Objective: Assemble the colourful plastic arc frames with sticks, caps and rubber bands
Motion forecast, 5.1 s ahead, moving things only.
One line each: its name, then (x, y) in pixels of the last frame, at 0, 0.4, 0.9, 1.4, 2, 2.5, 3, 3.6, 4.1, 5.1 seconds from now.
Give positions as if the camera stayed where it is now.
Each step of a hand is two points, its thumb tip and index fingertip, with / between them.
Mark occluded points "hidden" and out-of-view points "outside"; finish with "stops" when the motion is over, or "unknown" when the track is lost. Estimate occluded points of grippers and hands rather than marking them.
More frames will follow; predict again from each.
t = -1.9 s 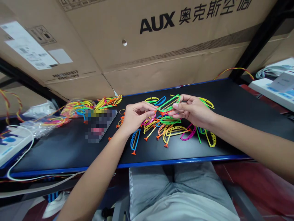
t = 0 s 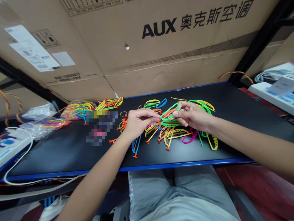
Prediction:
green plastic arc frame: (170, 112) (177, 101) (171, 109) stops
blue plastic arc frame: (162, 103) (162, 103) (162, 103) (162, 103) (162, 103) (162, 103) (162, 103) (162, 103) (161, 103) (161, 121)
tan rubber band: hidden hidden hidden hidden hidden (133, 107) (117, 101) (132, 105) (133, 104) (160, 121)
left hand: (161, 119)/(160, 118) (157, 114)/(156, 109) (140, 110)/(142, 108) (132, 118)/(132, 121) (135, 117)/(134, 120) (131, 105)/(129, 104) (117, 94)/(115, 88) (146, 116)/(123, 80) (148, 115)/(130, 83) (172, 133)/(164, 96)
right hand: (173, 114)/(181, 111) (175, 104)/(183, 101) (176, 111)/(178, 110) (177, 109)/(179, 110) (177, 110)/(179, 111) (177, 109)/(179, 111) (177, 108)/(179, 110) (163, 105)/(160, 99) (163, 103)/(164, 103) (165, 120)/(164, 123)

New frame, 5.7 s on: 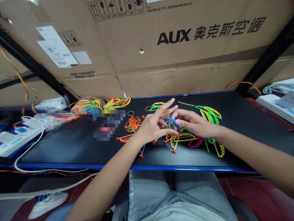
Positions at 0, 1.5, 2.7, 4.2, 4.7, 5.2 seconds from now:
blue plastic arc frame: (172, 121) (173, 117) (185, 105) (174, 112) stops
left hand: (179, 136)/(175, 99) (180, 127)/(183, 115) (145, 98)/(142, 96) (167, 122)/(163, 122) stops
right hand: (175, 122)/(174, 126) (176, 118)/(175, 118) (185, 101)/(188, 101) (176, 111)/(179, 111) (177, 110)/(180, 111) (179, 112)/(179, 113)

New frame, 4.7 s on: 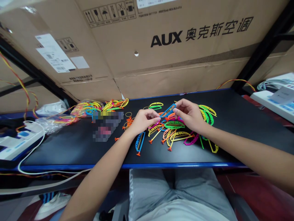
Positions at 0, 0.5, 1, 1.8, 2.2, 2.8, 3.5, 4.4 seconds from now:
blue plastic arc frame: (169, 111) (168, 113) (168, 115) (167, 117) (173, 104) (185, 115) stops
left hand: (163, 120)/(159, 120) (162, 120)/(160, 120) (162, 121)/(160, 120) (163, 122)/(160, 121) (162, 115)/(159, 113) (150, 107)/(149, 109) (147, 114)/(151, 111) (169, 119)/(175, 115)
right hand: (171, 110)/(174, 111) (173, 111)/(173, 112) (173, 113)/(172, 115) (173, 116)/(171, 118) (177, 102)/(181, 102) (188, 102)/(191, 102) (190, 99)/(193, 103) (170, 120)/(169, 117)

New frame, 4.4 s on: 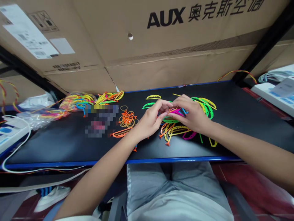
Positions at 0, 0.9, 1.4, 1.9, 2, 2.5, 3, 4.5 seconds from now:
green plastic arc frame: (149, 106) (149, 106) (149, 106) (149, 106) (149, 106) (150, 106) (163, 104) (170, 116)
tan rubber band: hidden (180, 104) (169, 122) (175, 127) (176, 129) (179, 116) (180, 112) hidden
left hand: (167, 114)/(173, 109) (160, 103)/(150, 104) (168, 117)/(160, 114) (147, 110)/(146, 110) (146, 110)/(145, 109) (144, 109)/(144, 111) (153, 105)/(154, 106) (171, 118)/(165, 127)
right hand: (168, 114)/(167, 111) (188, 100)/(197, 110) (172, 131)/(163, 127) (177, 140)/(167, 129) (178, 141)/(168, 131) (171, 120)/(177, 119) (171, 113)/(172, 114) (168, 124)/(176, 124)

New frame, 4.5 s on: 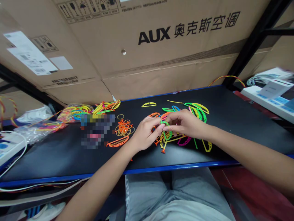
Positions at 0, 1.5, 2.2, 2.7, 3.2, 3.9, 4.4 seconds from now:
green plastic arc frame: (164, 123) (164, 123) (165, 124) (149, 110) (162, 120) (167, 109) (164, 113)
left hand: (165, 125)/(160, 134) (164, 117)/(161, 127) (165, 118)/(161, 127) (145, 105)/(147, 112) (160, 116)/(159, 124) (126, 120)/(125, 122) (130, 111)/(130, 109)
right hand: (161, 132)/(170, 131) (156, 136)/(159, 130) (157, 135)/(159, 129) (175, 103)/(180, 97) (162, 121)/(163, 120) (172, 108)/(168, 107) (169, 111)/(167, 111)

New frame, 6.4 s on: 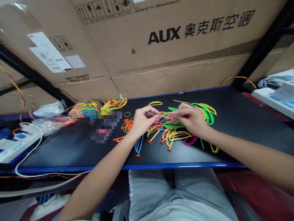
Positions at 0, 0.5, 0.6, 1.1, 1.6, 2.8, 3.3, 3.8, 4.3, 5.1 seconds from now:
green plastic arc frame: (168, 115) (169, 115) (169, 115) (169, 116) (170, 116) (187, 102) hidden hidden hidden hidden
yellow plastic arc frame: (155, 103) (155, 103) (155, 103) (155, 103) (155, 103) (153, 108) (171, 109) stops
left hand: (161, 116)/(159, 115) (164, 116)/(159, 116) (165, 116)/(159, 116) (166, 117)/(159, 116) (165, 118)/(159, 117) (146, 110)/(151, 107) (160, 111)/(160, 114) (141, 114)/(141, 113) (134, 122)/(135, 121) (135, 117)/(134, 119)
right hand: (172, 115)/(168, 115) (174, 115)/(169, 116) (174, 115)/(169, 117) (177, 116)/(169, 119) (175, 116)/(168, 120) (187, 104)/(183, 101) (176, 104)/(176, 103) (176, 107)/(176, 109) stops

